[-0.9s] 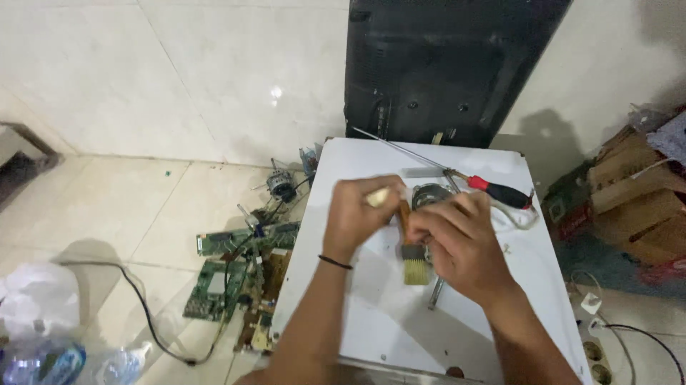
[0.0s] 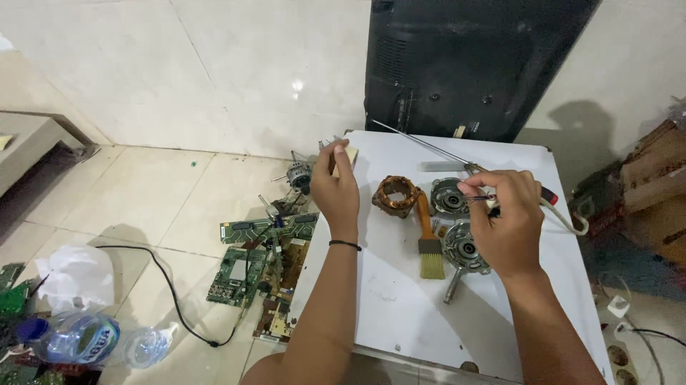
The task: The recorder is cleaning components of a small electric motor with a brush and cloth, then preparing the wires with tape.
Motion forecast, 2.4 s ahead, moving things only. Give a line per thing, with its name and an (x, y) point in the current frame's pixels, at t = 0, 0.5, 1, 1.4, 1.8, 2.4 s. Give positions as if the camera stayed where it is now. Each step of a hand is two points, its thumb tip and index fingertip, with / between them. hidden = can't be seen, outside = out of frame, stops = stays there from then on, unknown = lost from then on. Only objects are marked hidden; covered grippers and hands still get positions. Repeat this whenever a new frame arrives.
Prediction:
roll of masking tape: (346, 159) (381, 164) (377, 170) stops
white electrical cable: (555, 213) (555, 216) (549, 216) (452, 172) (470, 263) (432, 291)
left hand: (342, 148)/(347, 141) (390, 164)/(383, 149) (463, 211)/(458, 196) (353, 165)/(350, 167) (371, 157)/(403, 179) (443, 198)/(451, 186)
right hand: (466, 187)/(473, 185) (460, 189)/(469, 175) (455, 206)/(461, 178) (506, 176)/(523, 164) (509, 176)/(530, 166) (417, 223)/(434, 209)

